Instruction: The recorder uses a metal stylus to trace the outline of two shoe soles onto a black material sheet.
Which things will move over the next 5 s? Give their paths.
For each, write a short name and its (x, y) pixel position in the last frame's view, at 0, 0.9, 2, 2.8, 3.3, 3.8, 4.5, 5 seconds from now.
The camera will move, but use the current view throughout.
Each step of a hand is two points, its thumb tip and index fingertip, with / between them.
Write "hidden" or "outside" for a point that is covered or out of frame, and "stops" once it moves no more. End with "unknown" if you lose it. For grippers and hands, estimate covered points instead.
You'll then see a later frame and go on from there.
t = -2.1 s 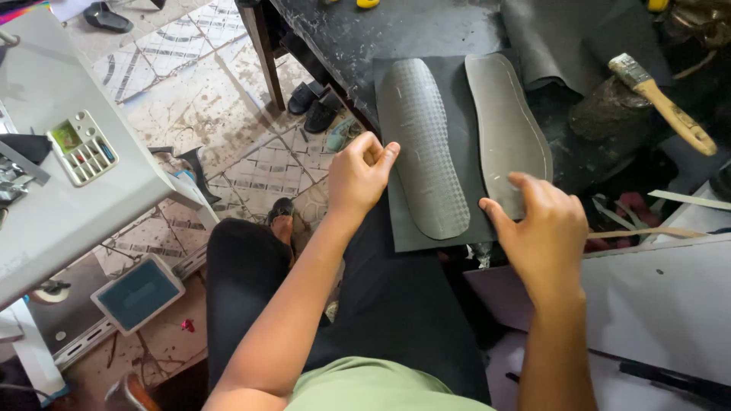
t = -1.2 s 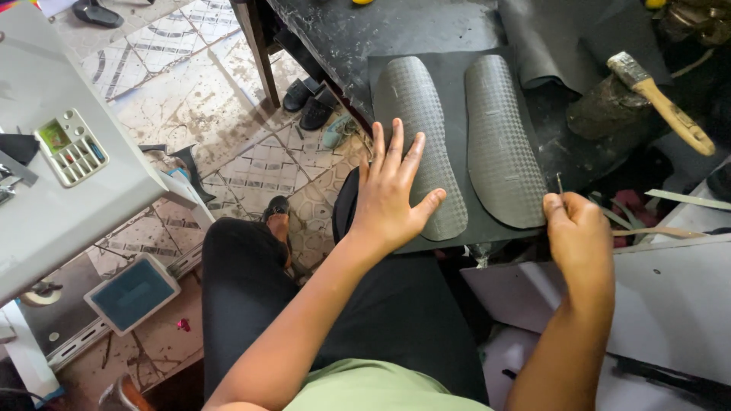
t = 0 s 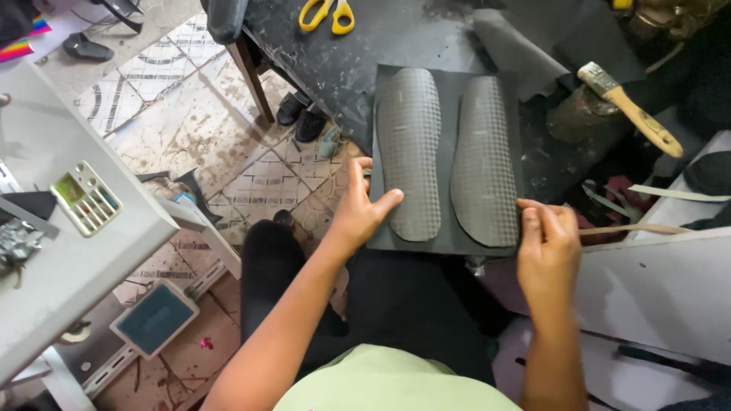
gray textured shoe sole: (411, 154) (424, 147) stops
thin metal stylus: (505, 134) (470, 12) (476, 30) stops
left hand: (399, 194)/(373, 164) (448, 132)/(426, 86) (457, 141)/(435, 89) (449, 135)/(438, 88) (454, 121)/(447, 82) (454, 126)/(445, 82) (478, 130)/(448, 80) (458, 121)/(453, 80)
right hand: (530, 210)/(523, 203) (475, 27)/(465, 22) (476, 38)/(467, 39) (477, 38)/(469, 40) (477, 38)/(468, 38) (476, 36)/(466, 38) (476, 35)/(465, 38) (490, 31)/(478, 40)

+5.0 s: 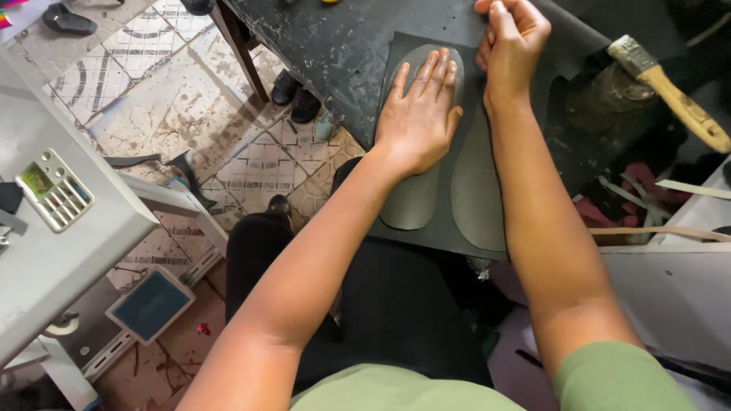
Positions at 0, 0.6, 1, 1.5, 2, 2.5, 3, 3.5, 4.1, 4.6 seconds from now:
thin metal stylus: outside outside (478, 2) (472, 5) outside outside (422, 7) (401, 21) (387, 24) (381, 31)
left hand: (457, 110)/(452, 61) (463, 108)/(448, 64) (471, 104)/(447, 64) (456, 100)/(447, 59) (459, 101)/(448, 58) (453, 95)/(438, 56) (457, 97)/(432, 55) (465, 104)/(437, 59) (459, 106)/(437, 71) (458, 106)/(438, 69)
right hand: (497, 0)/(483, 12) outside/(476, 10) (483, 8)/outside (480, 3)/(478, 3) outside outside (422, 1)/(428, 4) (399, 25)/(407, 27) (383, 36)/(393, 39) (375, 41)/(386, 42)

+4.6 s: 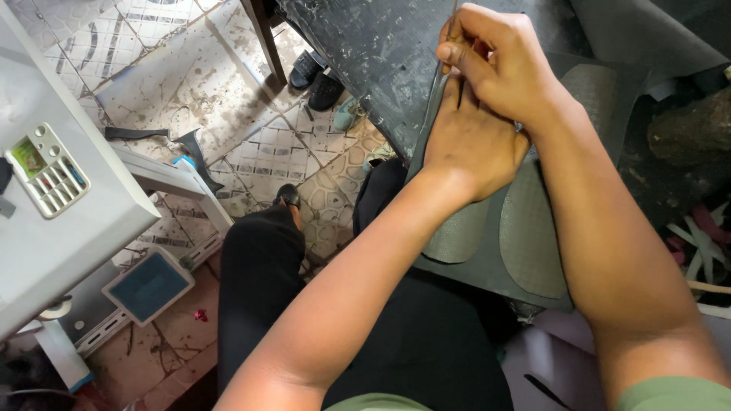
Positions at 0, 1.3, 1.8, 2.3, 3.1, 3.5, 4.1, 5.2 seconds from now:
thin metal stylus: (449, 37) (437, 48) (467, 23) (497, 11) (509, 1) (505, 4) (507, 8) (512, 5)
left hand: (525, 135)/(503, 87) (522, 132)/(508, 79) (525, 126)/(496, 68) (521, 122)/(497, 62) stops
right hand: (439, 49)/(452, 50) (432, 64)/(440, 56) (480, 9)/(480, 16) outside/(505, 12) outside outside outside outside

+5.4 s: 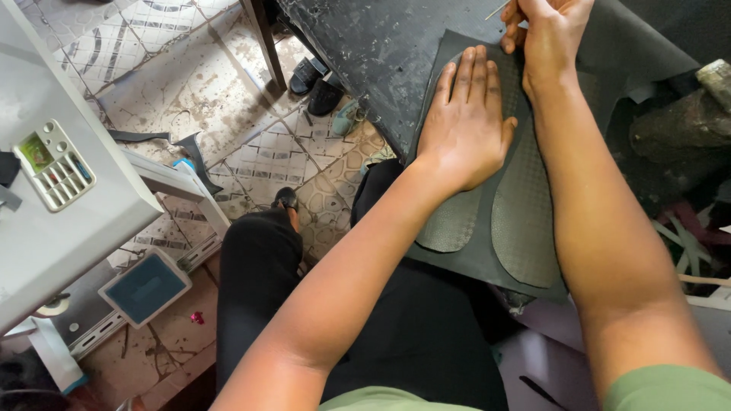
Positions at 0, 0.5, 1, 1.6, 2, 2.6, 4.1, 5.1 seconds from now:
thin metal stylus: (500, 8) (515, 5) outside outside (524, 6) outside (514, 3) (519, 7)
left hand: (513, 118)/(486, 59) (514, 121)/(488, 61) (515, 121)/(491, 61) (516, 123)/(491, 63) (475, 104)/(481, 89) outside (398, 23)/outside (519, 182)/(489, 121)
right hand: outside outside outside outside outside/(517, 1) outside/(499, 5) outside/(500, 6) outside/(507, 8)

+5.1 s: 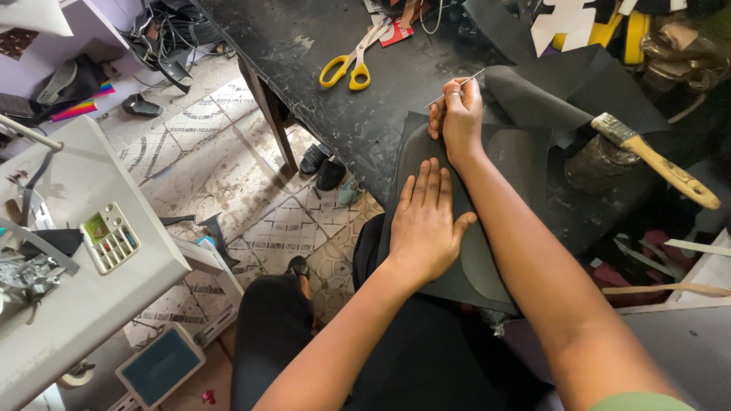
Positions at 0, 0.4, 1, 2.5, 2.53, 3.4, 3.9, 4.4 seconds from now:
gray textured shoe sole: (429, 203) (429, 203) (428, 200) (426, 168) stops
gray textured shoe sole: (503, 217) (503, 217) (502, 214) (488, 200) stops
black material sheet: (467, 210) (467, 210) (465, 209) (461, 182) stops
thin metal stylus: (457, 87) (457, 88) (456, 87) (462, 70) stops
left hand: (471, 215)/(441, 169) (397, 235)/(382, 215) (414, 256)/(416, 253) (396, 197)/(360, 172) (395, 187)/(348, 155) (468, 167)/(451, 131) (453, 158)/(456, 134) (462, 156)/(449, 126)
right hand: (452, 80)/(449, 88) (452, 81)/(450, 88) (450, 80)/(448, 88) (461, 62)/(456, 70) (461, 62)/(456, 70) (468, 61)/(464, 66) (467, 60)/(464, 65) (468, 54)/(460, 65)

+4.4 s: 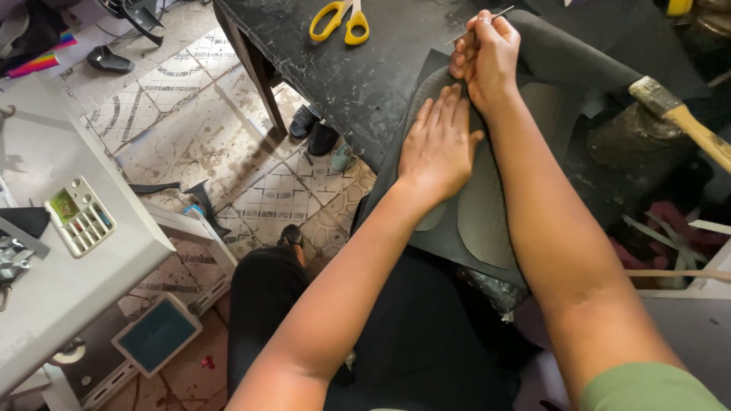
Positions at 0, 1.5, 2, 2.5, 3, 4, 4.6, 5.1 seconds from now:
thin metal stylus: (480, 25) (477, 33) (491, 30) (485, 33) (467, 40) (427, 56) hidden hidden
right hand: (483, 10)/(474, 23) (488, 5)/(480, 27) (511, 6)/(497, 31) (509, 13)/(493, 34) (510, 21)/(492, 39) (428, 45)/(426, 50) (490, 37)/(476, 43) (467, 25)/(471, 24)

